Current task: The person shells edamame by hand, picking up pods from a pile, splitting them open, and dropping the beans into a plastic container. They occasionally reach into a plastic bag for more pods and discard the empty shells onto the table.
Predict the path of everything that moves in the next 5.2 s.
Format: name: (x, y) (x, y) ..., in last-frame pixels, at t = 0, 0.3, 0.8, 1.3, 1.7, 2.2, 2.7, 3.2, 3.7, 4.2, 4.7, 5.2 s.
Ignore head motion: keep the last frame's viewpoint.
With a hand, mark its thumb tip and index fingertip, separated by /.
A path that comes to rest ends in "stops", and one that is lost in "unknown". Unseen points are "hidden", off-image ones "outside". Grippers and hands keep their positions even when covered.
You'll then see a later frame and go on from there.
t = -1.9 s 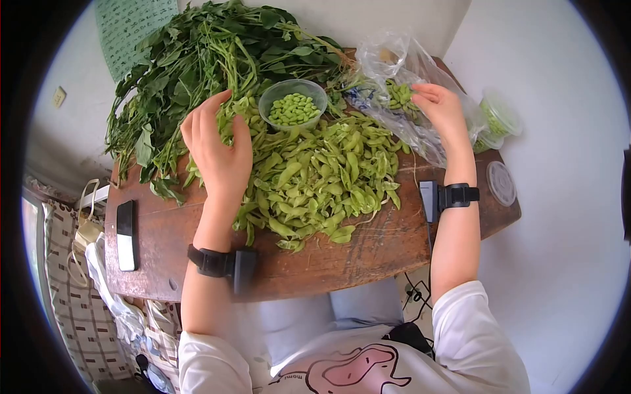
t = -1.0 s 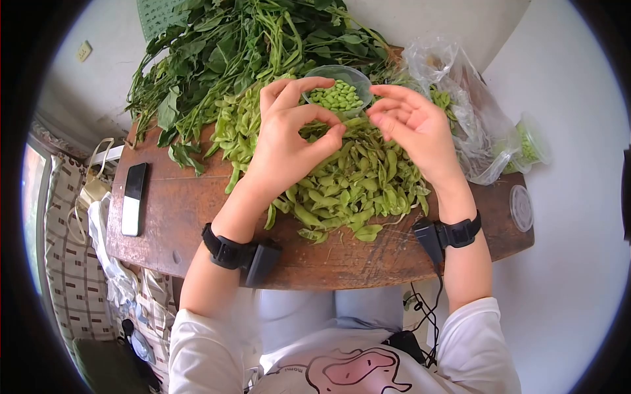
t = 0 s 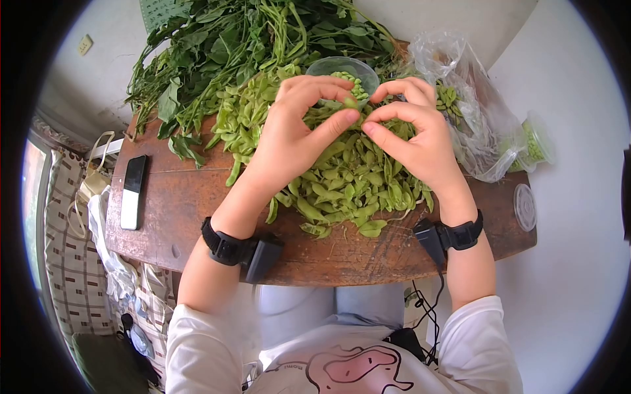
green edamame pod: (352, 104) (355, 107) (347, 100) (358, 114) (361, 111) (360, 118) (359, 120) (355, 125) (356, 117) (358, 110) stops
left hand: (352, 115)/(348, 100) (353, 121)/(354, 101) (348, 112)/(346, 81) (352, 119)/(350, 105) (344, 117)/(346, 99) (342, 121)/(346, 111) (341, 122)/(342, 113) (337, 125)/(338, 117) (337, 119)/(338, 108) (344, 111)/(340, 93) (348, 120)/(348, 103) (350, 122)/(353, 106)
right hand: (369, 132)/(372, 127) (370, 129)/(375, 122) (412, 95)/(415, 90) (367, 132)/(366, 122) (374, 122)/(373, 110) (377, 122)/(373, 113) (373, 125)/(373, 118) (371, 131)/(371, 124) (369, 127)/(370, 117) (363, 124)/(365, 108) (363, 125)/(362, 109) (364, 128)/(365, 116)

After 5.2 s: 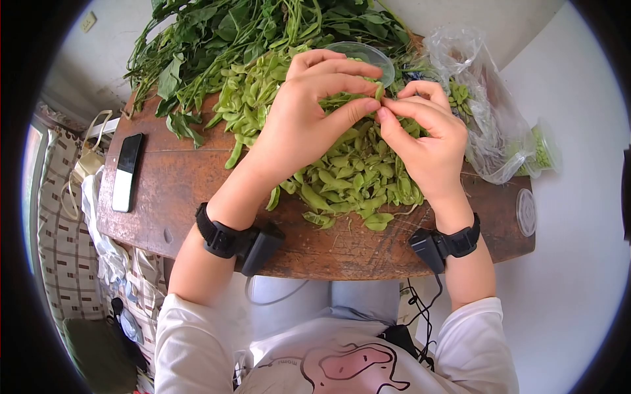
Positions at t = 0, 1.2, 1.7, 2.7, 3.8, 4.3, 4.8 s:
left hand: (366, 108)/(372, 92) (359, 105)/(364, 95) (358, 113)/(359, 101) (361, 91)/(360, 90) (352, 104)/(353, 93) (344, 88)/(332, 82) (339, 72)/(337, 59)
right hand: (381, 116)/(383, 103) (381, 120)/(379, 114) (374, 111)/(380, 107) (382, 111)/(385, 99) (381, 112)/(384, 99) (382, 115)/(388, 107) (392, 106)/(398, 101)

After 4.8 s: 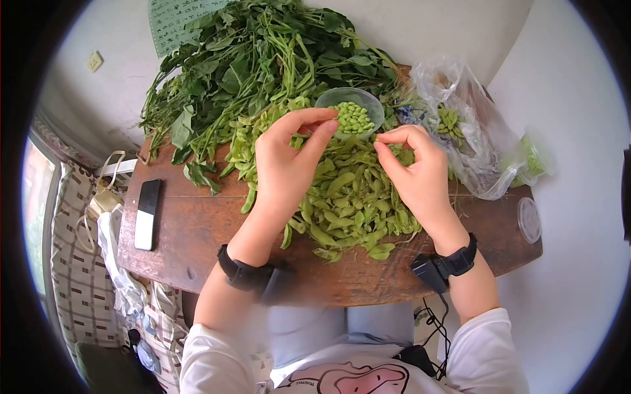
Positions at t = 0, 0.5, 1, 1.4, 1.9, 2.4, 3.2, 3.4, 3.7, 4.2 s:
shelled green bean: hidden (381, 137) (382, 138) (383, 138) (373, 142) (365, 147) (365, 147) (366, 149) (367, 147) (361, 140)
left hand: (331, 125)/(329, 113) (334, 130)/(329, 118) (336, 132)/(332, 119) (332, 112)/(335, 100) (362, 150)/(361, 137) (356, 154)/(356, 146) (354, 154)/(357, 143) (355, 154)/(356, 145) (356, 154)/(357, 144) (349, 147)/(350, 136)
right hand: (381, 148)/(386, 142) (382, 145)/(384, 129) (381, 145)/(385, 131) (382, 144)/(388, 133) (378, 149)/(374, 129) (371, 155)/(373, 143) (372, 152)/(373, 142) (376, 153)/(377, 148) (377, 151)/(379, 145) (379, 146)/(379, 129)

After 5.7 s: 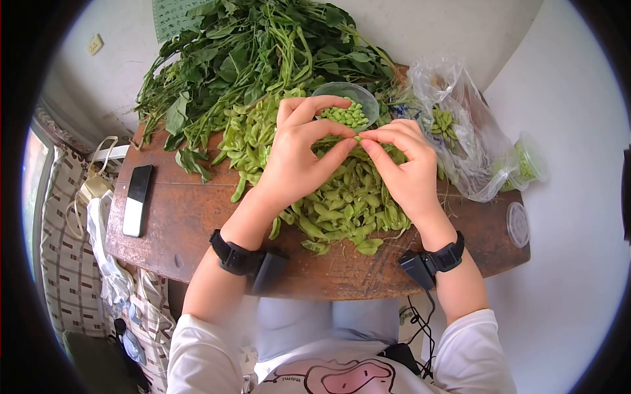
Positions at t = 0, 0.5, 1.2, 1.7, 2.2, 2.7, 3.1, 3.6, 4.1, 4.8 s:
left hand: (346, 144)/(348, 135) (343, 143)/(346, 133) (348, 145)/(350, 135) (341, 138)/(343, 132) (346, 151)/(348, 141) (338, 137)/(338, 129) (343, 141)/(343, 135) (331, 131)/(332, 122) (325, 121)/(324, 115) (312, 113)/(310, 109)
right hand: (367, 144)/(366, 138) (374, 135)/(375, 125) (365, 144)/(365, 134) (365, 144)/(366, 134) (368, 146)/(367, 139) (377, 138)/(377, 126) (367, 145)/(369, 131) (386, 130)/(384, 125) (386, 133)/(390, 127) (395, 135)/(402, 127)

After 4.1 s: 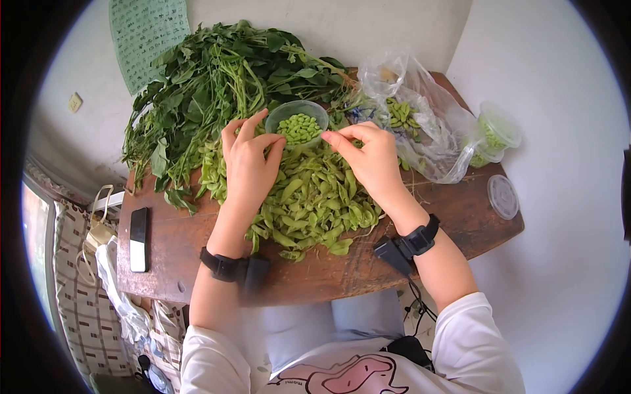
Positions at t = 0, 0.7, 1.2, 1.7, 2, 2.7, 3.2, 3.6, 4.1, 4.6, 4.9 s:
short green edamame pod: hidden hidden hidden hidden (387, 103) (312, 154) (310, 153) (307, 154) (310, 156) (307, 155) (304, 157)
left hand: (278, 143)/(276, 138) (263, 139)/(260, 136) (264, 138)/(259, 135) (264, 138)/(260, 134) (268, 143)/(260, 140) (303, 159)/(301, 147) (303, 163)/(299, 151) (301, 162)/(299, 153) (304, 165)/(299, 161) (298, 161)/(294, 158) (295, 159)/(290, 157)
right hand: (331, 141)/(334, 134) (345, 139)/(349, 131) (410, 118)/(402, 110) (401, 125)/(403, 123) (390, 106)/(386, 104) (317, 159)/(310, 146) (314, 152)/(308, 144) (314, 154)/(309, 147) (312, 159)/(299, 138) (311, 154)/(305, 128) (309, 159)/(300, 128)

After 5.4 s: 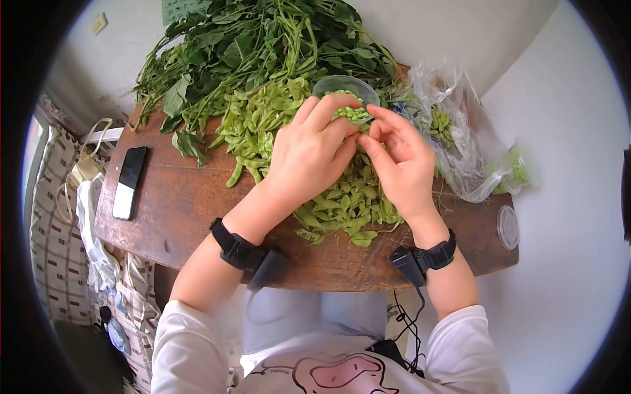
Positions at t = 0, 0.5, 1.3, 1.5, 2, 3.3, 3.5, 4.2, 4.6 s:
short green edamame pod: (359, 138) (365, 124) (371, 129) (370, 119) (359, 103) (344, 123) (362, 126) stops
left hand: (348, 137)/(348, 130) (358, 134)/(356, 127) (359, 135)/(359, 125) (356, 132)/(355, 119) (348, 114)/(346, 109) (331, 125)/(336, 116) (349, 132)/(357, 121) (352, 131)/(352, 112) (350, 128)/(342, 114)
right hand: (363, 141)/(366, 108) (371, 134)/(369, 119) (375, 132)/(367, 122) (383, 125)/(376, 114) (368, 115)/(359, 106) (395, 112)/(381, 113) (374, 125)/(367, 117) (366, 133)/(360, 112) (365, 133)/(364, 107)

